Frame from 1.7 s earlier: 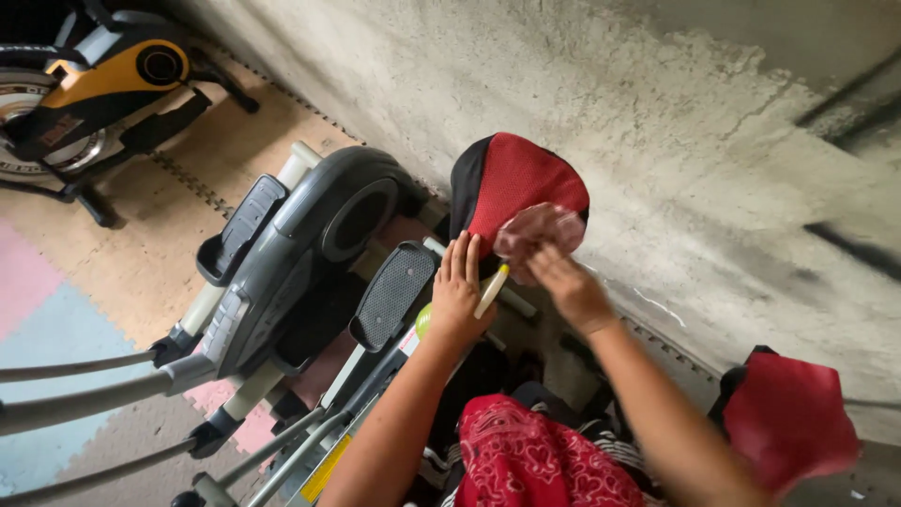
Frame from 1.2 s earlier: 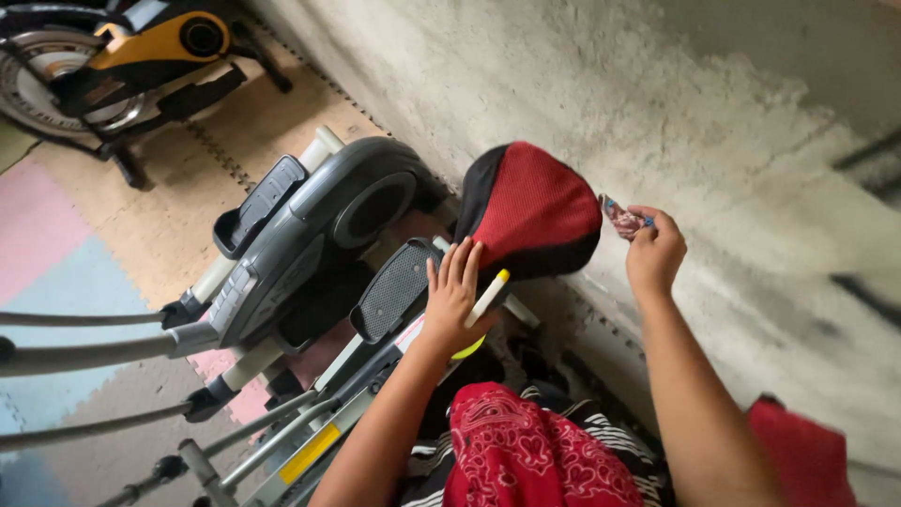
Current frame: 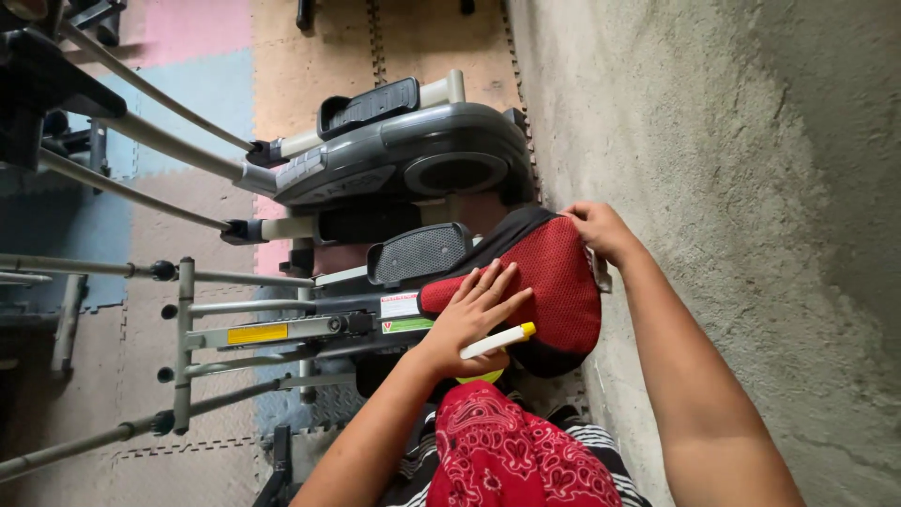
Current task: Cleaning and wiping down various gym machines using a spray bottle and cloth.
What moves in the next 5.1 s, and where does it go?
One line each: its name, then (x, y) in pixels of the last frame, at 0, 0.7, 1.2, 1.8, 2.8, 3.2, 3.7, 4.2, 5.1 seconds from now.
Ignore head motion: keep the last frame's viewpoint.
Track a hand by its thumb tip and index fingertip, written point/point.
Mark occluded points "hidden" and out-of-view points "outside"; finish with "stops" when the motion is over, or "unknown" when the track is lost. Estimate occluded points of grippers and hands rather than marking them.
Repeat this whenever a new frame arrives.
pink cleaning cloth: (601, 270) (595, 239) (581, 223) (586, 235) (581, 375) (535, 409) (541, 397) (525, 386) (502, 294)
yellow-green spray bottle with white head: (487, 358) (492, 356) (496, 348) (494, 337) (475, 351) (478, 352) (479, 358) (476, 370) (431, 356)
left hand: (504, 357)/(530, 291) (510, 354)/(529, 289) (516, 346)/(531, 287) (512, 339)/(527, 282) (498, 349)/(524, 290) (498, 354)/(524, 288) (497, 360)/(522, 295) (492, 379)/(525, 314) (446, 359)/(466, 323)
right hand: (560, 217)/(558, 224) (535, 207)/(536, 215) (519, 214)/(524, 217) (524, 211)/(518, 222) (601, 323)/(587, 313) (572, 371)/(571, 359) (576, 359)/(567, 370) (562, 370)/(553, 363) (477, 329)/(472, 292)

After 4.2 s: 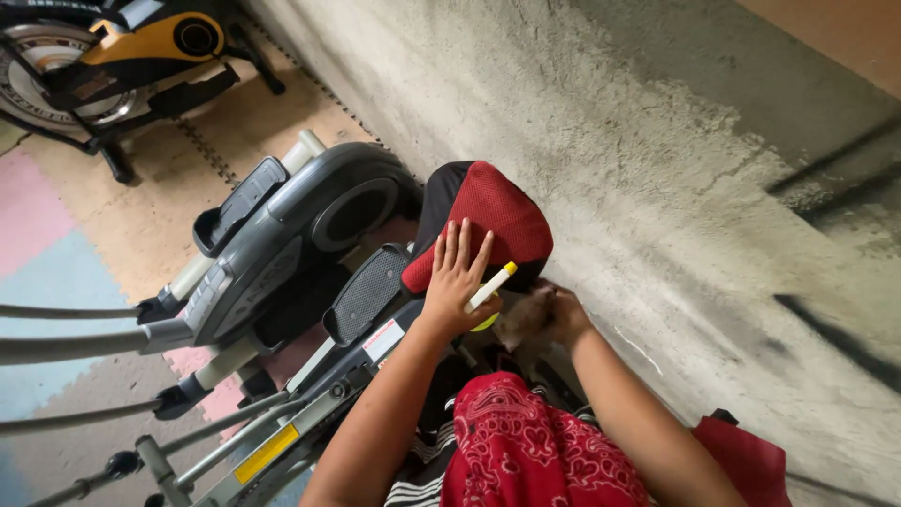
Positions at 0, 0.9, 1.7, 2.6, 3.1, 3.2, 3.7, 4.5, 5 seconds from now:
pink cleaning cloth: (525, 318) (464, 231) (437, 208) (430, 176) (347, 273) (338, 275) (345, 255) (339, 269) (330, 279)
yellow-green spray bottle with white head: (484, 303) (443, 317) (449, 318) (418, 324) (336, 372) (323, 383) (275, 402) (284, 396) (279, 374)
left hand: (500, 303)/(490, 233) (456, 313)/(452, 272) (461, 310)/(451, 272) (417, 309)/(402, 274) (340, 352)/(325, 323) (329, 361)/(317, 332) (308, 378)/(301, 374) (309, 368)/(299, 358) (286, 362)/(264, 348)
right hand: (542, 286)/(533, 286) (463, 273)/(441, 243) (448, 230)/(426, 222) (443, 178)/(425, 182) (363, 253)/(354, 247) (351, 265)/(345, 260) (356, 249)/(358, 239) (345, 255)/(347, 253) (334, 272)/(336, 275)

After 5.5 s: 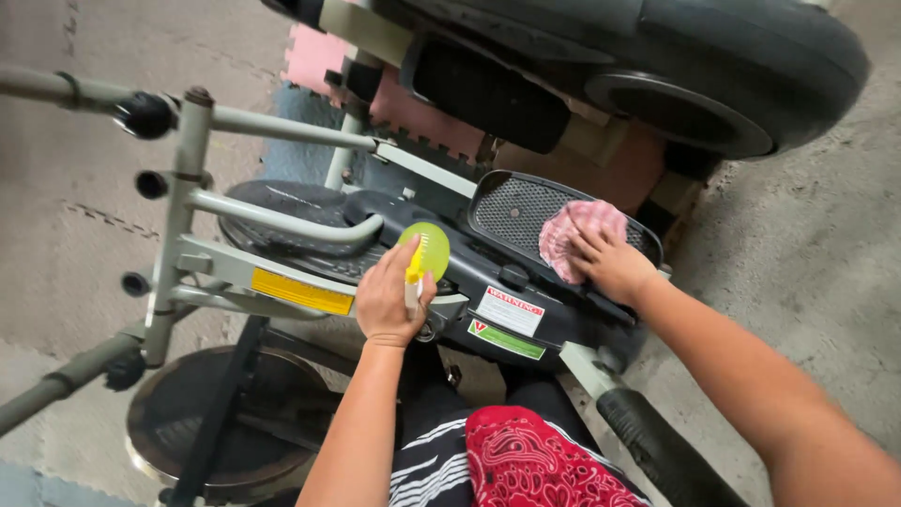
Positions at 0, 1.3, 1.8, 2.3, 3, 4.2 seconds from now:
pink cleaning cloth: (580, 235) (584, 232) (532, 175) (608, 219) (555, 244) (619, 253)
yellow-green spray bottle with white head: (421, 261) (412, 250) stops
right hand: (597, 270)/(571, 249) (541, 230)/(513, 217) (556, 195)/(543, 187) (582, 228)/(563, 207) (558, 247)/(546, 248) (560, 244)/(552, 216)

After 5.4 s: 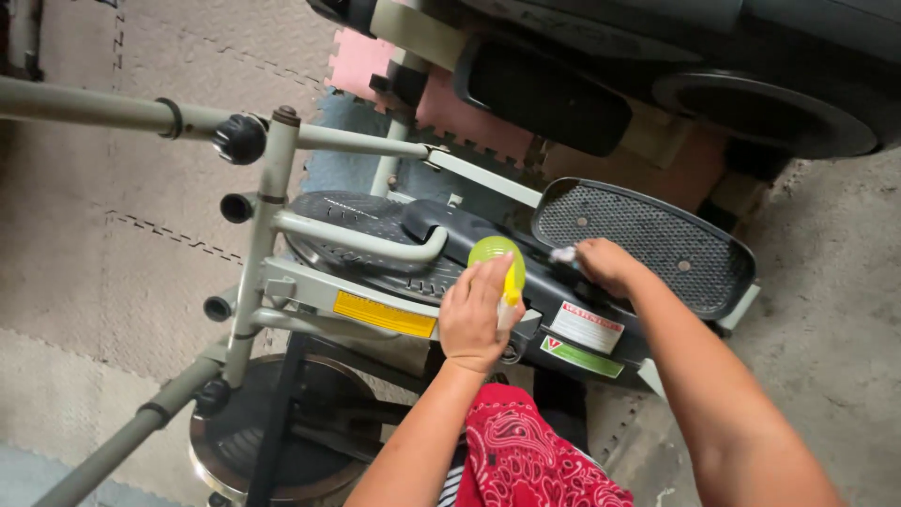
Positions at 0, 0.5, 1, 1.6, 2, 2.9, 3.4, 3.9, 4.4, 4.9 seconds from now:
pink cleaning cloth: (566, 255) (537, 227) (503, 177) (525, 182) (443, 157) (339, 134) (408, 142) (331, 122) (401, 116) (521, 309)
yellow-green spray bottle with white head: (500, 273) (409, 207) (387, 210) (374, 200) (375, 197) (365, 194) (359, 191) (367, 198) (386, 206) (390, 246)
left hand: (520, 298)/(506, 254) (436, 227)/(431, 168) (403, 220)/(397, 168) (397, 224)/(389, 158) (391, 223)/(385, 158) (384, 204)/(372, 156) (380, 198)/(367, 149) (391, 203)/(375, 160) (402, 211)/(392, 176) (414, 252)/(418, 197)
right hand: (579, 254)/(581, 272) (554, 242)/(545, 238) (504, 205)/(495, 186) (486, 199)/(485, 187) (453, 190)/(438, 178) (384, 165)/(352, 143) (418, 156)/(407, 140) (360, 127)/(326, 120) (417, 143)/(399, 111) (535, 331)/(527, 296)

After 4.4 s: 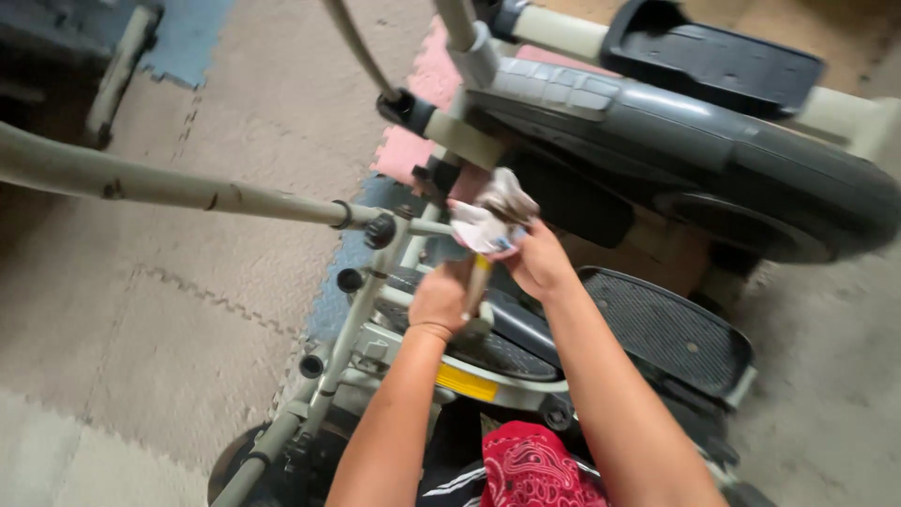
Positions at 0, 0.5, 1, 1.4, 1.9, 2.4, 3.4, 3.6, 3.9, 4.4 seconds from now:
pink cleaning cloth: (493, 217) (592, 378) (689, 480) outside outside outside outside outside outside outside
yellow-green spray bottle with white head: (467, 284) (514, 322) outside outside outside outside outside outside outside outside
left hand: (480, 289)/(476, 261) (530, 328)/(542, 287) outside outside outside outside outside outside outside outside
right hand: (503, 238)/(491, 213) (605, 397)/(597, 366) outside/(690, 477) outside outside outside outside outside outside outside

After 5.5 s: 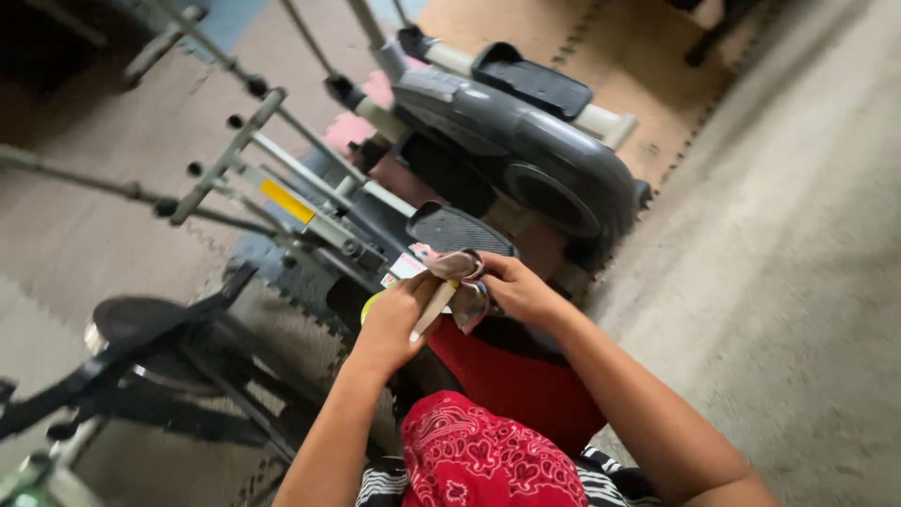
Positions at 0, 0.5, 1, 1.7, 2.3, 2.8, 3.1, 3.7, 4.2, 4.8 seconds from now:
pink cleaning cloth: (460, 280) (452, 270) (341, 260) (261, 294) (283, 285) (332, 238) (330, 149) (251, 57) (254, 53) (245, 42)
yellow-green spray bottle with white head: (408, 310) (415, 308) (264, 303) (199, 315) (238, 311) (255, 272) (243, 187) (212, 92) (217, 73) (205, 61)
left hand: (431, 318)/(439, 276) (431, 314)/(431, 272) (286, 298)/(306, 273) (229, 326)/(249, 294) (265, 314)/(286, 289) (274, 275)/(290, 249) (259, 191)/(282, 161) (230, 96)/(254, 69) (223, 85)/(245, 59) (209, 74)/(223, 51)
right hand: (475, 283)/(449, 272) (471, 274)/(450, 262) (359, 260)/(343, 258) (282, 292)/(269, 281) (287, 285)/(285, 280) (346, 235)/(343, 242) (346, 144)/(345, 143) (263, 52)/(264, 56) (264, 52)/(269, 49) (260, 31)/(265, 35)

